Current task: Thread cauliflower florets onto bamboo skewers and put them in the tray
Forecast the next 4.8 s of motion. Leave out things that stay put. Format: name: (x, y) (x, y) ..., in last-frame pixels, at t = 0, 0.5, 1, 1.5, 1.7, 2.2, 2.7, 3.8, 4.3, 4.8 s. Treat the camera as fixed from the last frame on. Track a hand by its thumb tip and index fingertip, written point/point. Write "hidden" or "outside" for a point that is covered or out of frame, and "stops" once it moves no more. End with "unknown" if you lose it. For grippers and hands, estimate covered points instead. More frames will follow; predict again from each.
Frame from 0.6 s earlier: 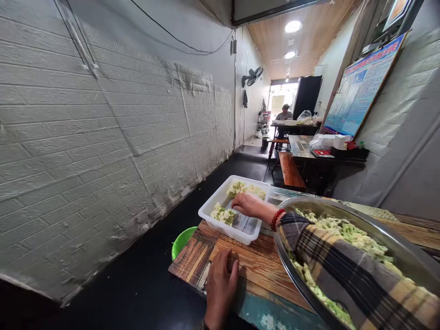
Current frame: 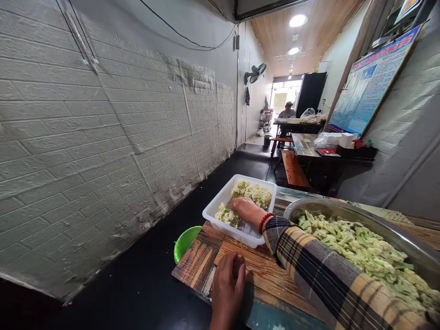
left hand: (242, 266)/(239, 256) (242, 266)/(239, 256) (241, 266)/(239, 256) (246, 261)/(240, 251) (261, 247)/(250, 236) outside/(399, 257) (410, 283)/(373, 255) (401, 286)/(373, 260) (402, 262)/(371, 243) (344, 240)/(354, 241)
right hand: (235, 209)/(234, 212) (230, 218)/(228, 211) (237, 198)/(235, 201) (377, 228)/(380, 245) outside outside outside outside outside outside/(419, 250)

